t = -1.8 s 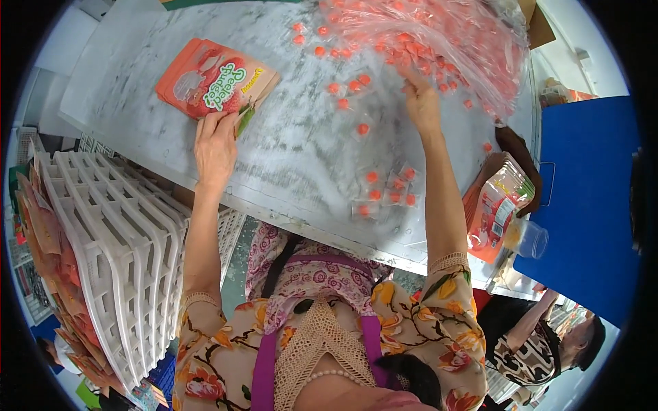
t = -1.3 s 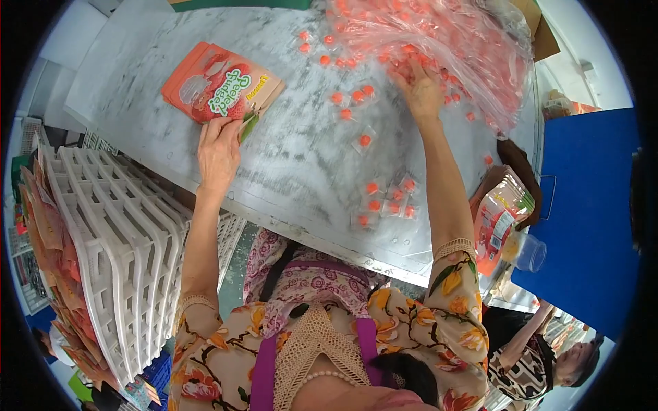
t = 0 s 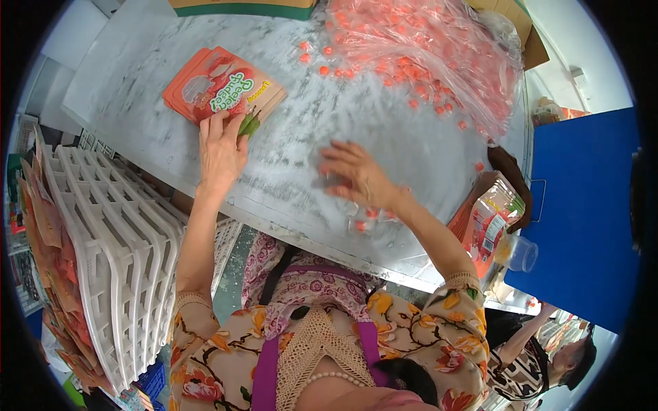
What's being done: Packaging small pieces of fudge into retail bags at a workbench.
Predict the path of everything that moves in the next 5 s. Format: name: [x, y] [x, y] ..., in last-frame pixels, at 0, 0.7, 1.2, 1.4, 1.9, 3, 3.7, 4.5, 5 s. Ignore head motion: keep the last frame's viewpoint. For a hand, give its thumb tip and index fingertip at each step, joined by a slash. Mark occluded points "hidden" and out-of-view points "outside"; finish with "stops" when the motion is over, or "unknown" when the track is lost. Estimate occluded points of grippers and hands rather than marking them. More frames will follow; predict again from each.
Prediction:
orange Peeled Fudge retail pouch: [226, 90] [226, 90] [222, 91] [216, 91] [215, 94] [229, 85] [214, 108] [308, 129] [309, 149]
bunch of wrapped red fudge pieces: [374, 214] [374, 214] [374, 214] [374, 214] [374, 214] [374, 214] [374, 214] [398, 176] [383, 161]
left hand: [238, 137]/[241, 115] [228, 126]/[232, 115] [231, 120]/[232, 112] [224, 116]/[221, 115] [226, 112]/[222, 116] [221, 109]/[217, 110] [186, 115]/[208, 96] [305, 143]/[312, 124] [338, 142]/[346, 129]
right hand: [331, 187]/[325, 164] [410, 121]/[413, 106] [434, 114]/[430, 102] [429, 120]/[425, 109] [384, 125]/[376, 117] [251, 121]/[244, 114] [294, 209]/[308, 165] [389, 158]/[383, 155] [383, 142]/[383, 129]

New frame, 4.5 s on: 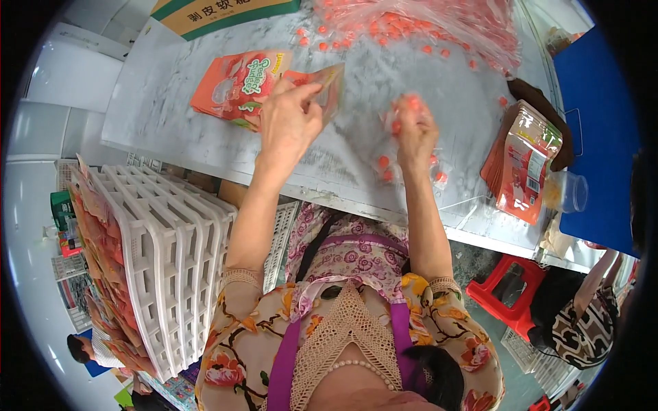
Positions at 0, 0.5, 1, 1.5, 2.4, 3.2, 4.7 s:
orange Peeled Fudge retail pouch: [314, 92] [323, 112] [329, 115] [345, 95] [348, 112] [385, 105] [337, 94]
bunch of wrapped red fudge pieces: [408, 115] [382, 98] [373, 102] hidden hidden hidden hidden
bunch of wrapped red fudge pieces: [422, 170] [422, 170] [422, 170] [422, 170] [448, 131] [421, 89] hidden
left hand: [310, 102]/[314, 85] [343, 97]/[349, 85] [348, 97]/[351, 88] [348, 91]/[352, 79] [335, 97]/[336, 80] [373, 99]/[380, 81] [318, 72]/[325, 53]
right hand: [398, 103]/[394, 103] [382, 85]/[383, 77] [385, 90]/[382, 82] [359, 91]/[375, 62] [434, 125]/[434, 125] [427, 68]/[432, 59] [406, 149]/[407, 137]

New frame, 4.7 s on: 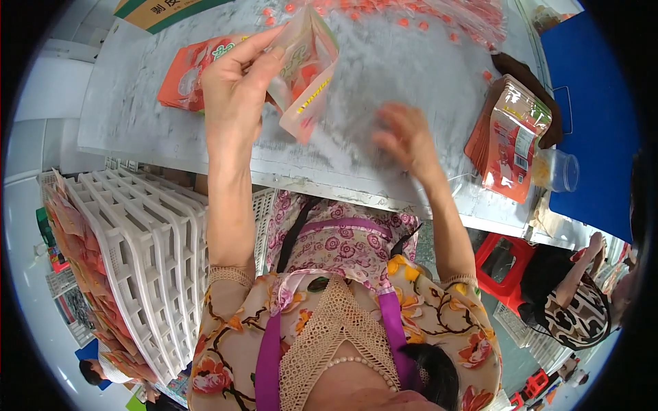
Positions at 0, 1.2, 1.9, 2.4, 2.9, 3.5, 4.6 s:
orange Peeled Fudge retail pouch: [302, 74] [355, 75] [347, 79] [320, 97] [309, 119] [271, 138] [146, 191]
left hand: [279, 51]/[287, 30] [333, 53]/[334, 34] [296, 70]/[297, 70] [284, 93]/[283, 75] [309, 104]/[309, 90] [268, 123]/[265, 110] [94, 252]/[71, 259]
right hand: [385, 128]/[385, 116] [372, 120]/[386, 89] [400, 85]/[403, 86] [381, 82]/[382, 89] [337, 105]/[349, 87] [284, 114]/[295, 93] [134, 159]/[137, 133]

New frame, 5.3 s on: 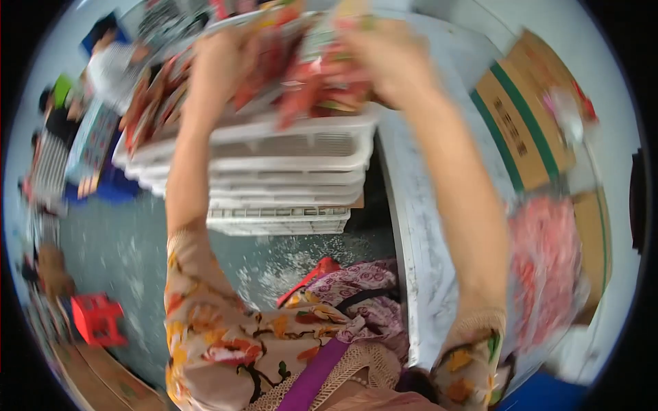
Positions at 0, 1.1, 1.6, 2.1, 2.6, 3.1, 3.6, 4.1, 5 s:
bunch of wrapped red fudge pieces: hidden hidden hidden hidden hidden hidden [507, 291] [504, 289] [492, 303]
left hand: [257, 40]/[251, 43] [440, 215]/[458, 194] [447, 212]/[468, 196] [461, 303]/[476, 302] [463, 314]/[481, 303] [499, 284]/[513, 279] [498, 269]/[511, 270] [500, 264]/[509, 263] [483, 279]/[496, 278]
right hand: [337, 44]/[329, 53] [481, 241]/[490, 234] [497, 340]/[498, 332] [474, 349]/[477, 344] [470, 325]/[482, 320] [514, 316]/[521, 314] [502, 302]/[508, 293] [506, 301]/[511, 291] [497, 306]/[502, 294]

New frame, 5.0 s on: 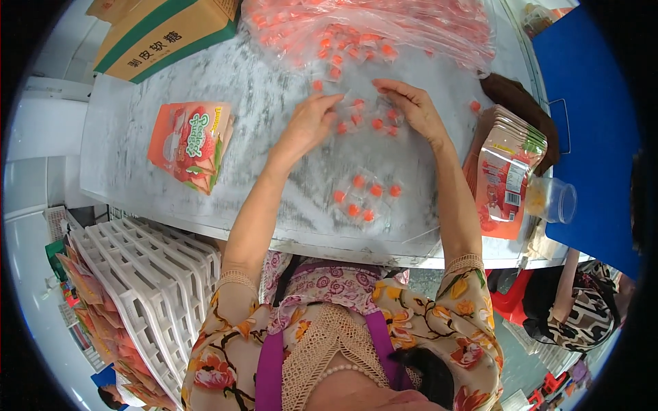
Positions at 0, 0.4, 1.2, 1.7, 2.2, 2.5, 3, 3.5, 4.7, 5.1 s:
orange Peeled Fudge retail pouch: [190, 140] [190, 140] [190, 140] [190, 140] [190, 140] [190, 140] [188, 140] [207, 137] [194, 170] [222, 162]
bunch of wrapped red fudge pieces: [365, 197] [365, 197] [365, 197] [365, 197] [365, 197] [365, 197] [365, 197] [365, 197] [365, 197] [350, 194]
bunch of wrapped red fudge pieces: [370, 119] [369, 120] [410, 188] stops
bunch of wrapped red fudge pieces: hidden hidden [341, 56] [336, 99] [340, 109] [350, 162] hidden hidden hidden hidden
left hand: [333, 117]/[342, 95] [338, 136]/[346, 96] [325, 72]/[331, 52] [301, 86]/[310, 69] [324, 114]/[334, 89] [294, 154]/[296, 130] [226, 149]/[209, 130] [229, 162]/[226, 168] [178, 182]/[184, 168] [213, 171]/[213, 153]
right hand: [392, 98]/[375, 86] [386, 103]/[373, 88] [371, 73]/[356, 55] [383, 84]/[371, 73] [354, 102]/[346, 84] [374, 155]/[364, 133] [352, 192]/[342, 179] [249, 171]/[232, 161] [295, 246]/[276, 217] [327, 205]/[327, 182]

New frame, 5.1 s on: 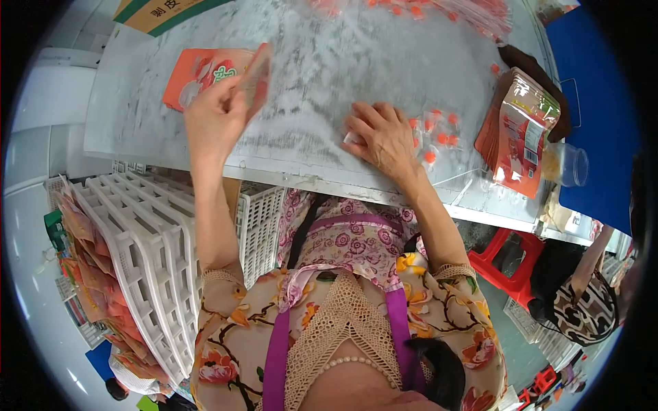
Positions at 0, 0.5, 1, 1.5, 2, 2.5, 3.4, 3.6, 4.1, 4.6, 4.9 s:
orange Peeled Fudge retail pouch: [252, 82] [314, 82] [322, 90] [328, 88] [367, 83] [333, 82] [382, 89] [355, 94] [344, 99] [374, 67] [374, 76]
bunch of wrapped red fudge pieces: [378, 132] [419, 96] [380, 81] [370, 77] [381, 73] [343, 73] hidden hidden hidden hidden hidden
bunch of wrapped red fudge pieces: [436, 134] [436, 134] [436, 134] [436, 134] [436, 134] [412, 129] [439, 66] [406, 66] [395, 55] [382, 44] hidden
left hand: [239, 94]/[241, 78] [314, 84]/[332, 64] [342, 79]/[350, 69] [346, 75]/[352, 58] [349, 62]/[358, 49] [320, 65]/[328, 50] [367, 76]/[374, 58] [366, 69]/[371, 52] [372, 66]/[377, 51] [353, 46]/[359, 25] [357, 44]/[363, 19]
right hand: [351, 146]/[353, 122] [416, 72]/[408, 78] [389, 55]/[386, 54] [380, 72]/[382, 56] [378, 101]/[403, 51] [374, 161]/[397, 112] [469, 48]/[456, 43] [424, 46]/[413, 43] [404, 68]/[400, 43] [450, 110]/[453, 90] [442, 136]/[447, 120]

